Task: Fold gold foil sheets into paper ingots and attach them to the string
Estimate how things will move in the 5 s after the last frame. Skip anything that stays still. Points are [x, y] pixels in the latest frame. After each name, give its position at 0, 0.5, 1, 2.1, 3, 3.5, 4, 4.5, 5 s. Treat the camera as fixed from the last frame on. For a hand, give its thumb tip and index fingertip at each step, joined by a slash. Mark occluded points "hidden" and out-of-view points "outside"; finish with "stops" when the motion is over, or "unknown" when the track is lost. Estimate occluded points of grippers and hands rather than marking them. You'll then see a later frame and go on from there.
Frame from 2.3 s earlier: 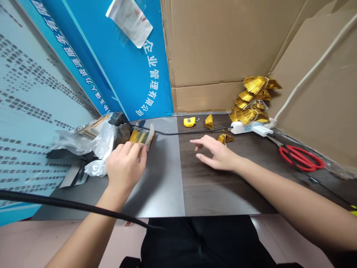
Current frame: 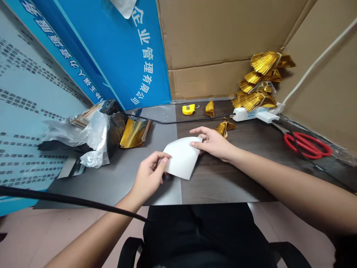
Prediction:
gold foil sheet with white back: [182, 156] [185, 163] [184, 159] stops
left hand: [167, 158]/[167, 157] [168, 173]/[176, 171] [174, 160]/[173, 163] [169, 158]/[170, 158] [170, 162]/[170, 156] [171, 163]/[170, 155] [171, 163]/[170, 155] [171, 163]/[170, 156] [172, 164]/[171, 158]
right hand: [189, 145]/[189, 133] [190, 153]/[187, 145] [188, 152]/[188, 157] stops

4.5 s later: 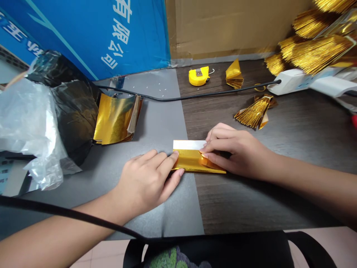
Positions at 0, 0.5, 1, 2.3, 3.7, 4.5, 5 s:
left hand: [181, 170]/[177, 155] [183, 172]/[179, 159] [190, 185]/[184, 161] [189, 192]/[187, 166] [189, 189]/[185, 167] [190, 202]/[198, 167] [190, 201]/[191, 170]
right hand: [205, 153]/[205, 159] [204, 153]/[204, 157] [205, 155]/[203, 156] [175, 220]/[187, 172] [194, 176]/[201, 146] [202, 203]/[199, 167] [212, 190]/[210, 162]

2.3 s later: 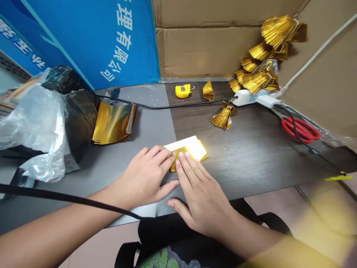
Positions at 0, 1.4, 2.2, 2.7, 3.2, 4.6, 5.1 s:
gold foil sheet with white back: [185, 152] [181, 153] [184, 152] [182, 152] [182, 155] [188, 165] [188, 166]
left hand: [178, 178]/[176, 159] [178, 174]/[175, 159] [179, 186]/[184, 158] [179, 183]/[179, 161] [178, 184]/[185, 165] [170, 184]/[167, 181] [177, 173]/[181, 151]
right hand: [167, 199]/[176, 163] [182, 166]/[187, 143] [188, 185]/[185, 158] [195, 174]/[193, 154] [192, 181]/[187, 167] [206, 193]/[206, 188] [201, 174]/[201, 172]

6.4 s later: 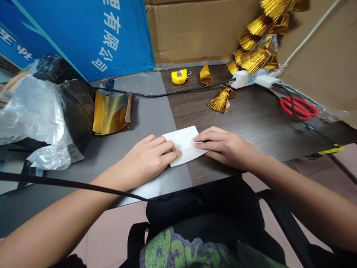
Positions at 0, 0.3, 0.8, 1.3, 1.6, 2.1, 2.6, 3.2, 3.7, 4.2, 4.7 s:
gold foil sheet with white back: [185, 145] [184, 145] [185, 146] [184, 146] [182, 145] [182, 145] [182, 146] [184, 146] [180, 147] [192, 162] [200, 168]
left hand: [173, 156]/[179, 154] [173, 159]/[180, 154] [169, 158]/[179, 155] [165, 155]/[180, 157] [164, 154]/[181, 158] [164, 154]/[175, 159] [165, 154]/[172, 160] [169, 158]/[175, 160] [178, 169]/[180, 165] [191, 199]/[191, 169] [193, 182]/[199, 176]
right hand: [203, 150]/[192, 150] [205, 154]/[193, 150] [208, 159]/[193, 150] [200, 159]/[194, 147] [184, 171]/[179, 148] [186, 174]/[178, 151] [186, 174]/[176, 152] [203, 154]/[202, 129] [190, 165]/[181, 148] [206, 159]/[190, 159] [215, 167]/[201, 173]

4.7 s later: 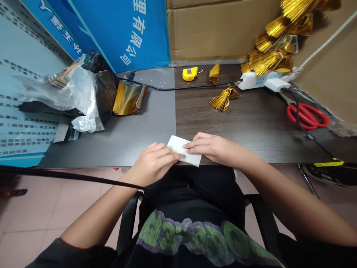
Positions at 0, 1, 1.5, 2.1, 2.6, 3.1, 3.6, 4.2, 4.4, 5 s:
gold foil sheet with white back: [185, 151] [183, 147] [186, 147] [186, 146] [188, 149] [207, 151] [210, 164] [205, 165] stops
left hand: [176, 160]/[182, 157] [193, 167]/[200, 157] [193, 165]/[199, 155] [193, 164]/[200, 155] [191, 162]/[197, 163] [207, 150]/[201, 148] [211, 154]/[204, 152] [205, 155]/[201, 153] [204, 155]/[199, 152] [202, 155]/[198, 152]
right hand: [196, 152]/[185, 156] [195, 149]/[186, 152] [199, 143]/[189, 149] [199, 142]/[188, 149] [205, 170]/[195, 160] [211, 155]/[212, 154] [212, 160]/[216, 161] [207, 160]/[211, 161] [207, 161]/[211, 162] [204, 160]/[208, 160]

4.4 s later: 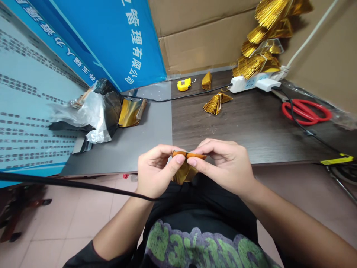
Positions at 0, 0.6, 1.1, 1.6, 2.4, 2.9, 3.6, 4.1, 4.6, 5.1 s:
gold foil sheet with white back: [186, 165] [185, 164] [184, 163] [183, 164] [167, 148] [161, 154] [165, 160] [166, 160] [170, 160] [171, 151]
left hand: [185, 155]/[182, 153] [184, 155]/[181, 153] [184, 154]/[181, 153] [183, 153]/[180, 153] [165, 145]/[163, 146] [166, 148]/[158, 158] [168, 160]/[156, 166] [170, 159]/[160, 165] [159, 157]/[147, 165] [170, 146]/[170, 144]
right hand: [188, 161]/[191, 161] [187, 160]/[190, 160] [186, 159]/[190, 161] [185, 159]/[188, 160] [171, 142]/[174, 144] [163, 145]/[169, 144] [166, 147]/[169, 154] [169, 161]/[176, 159] [178, 156]/[187, 155] [174, 150]/[180, 152]

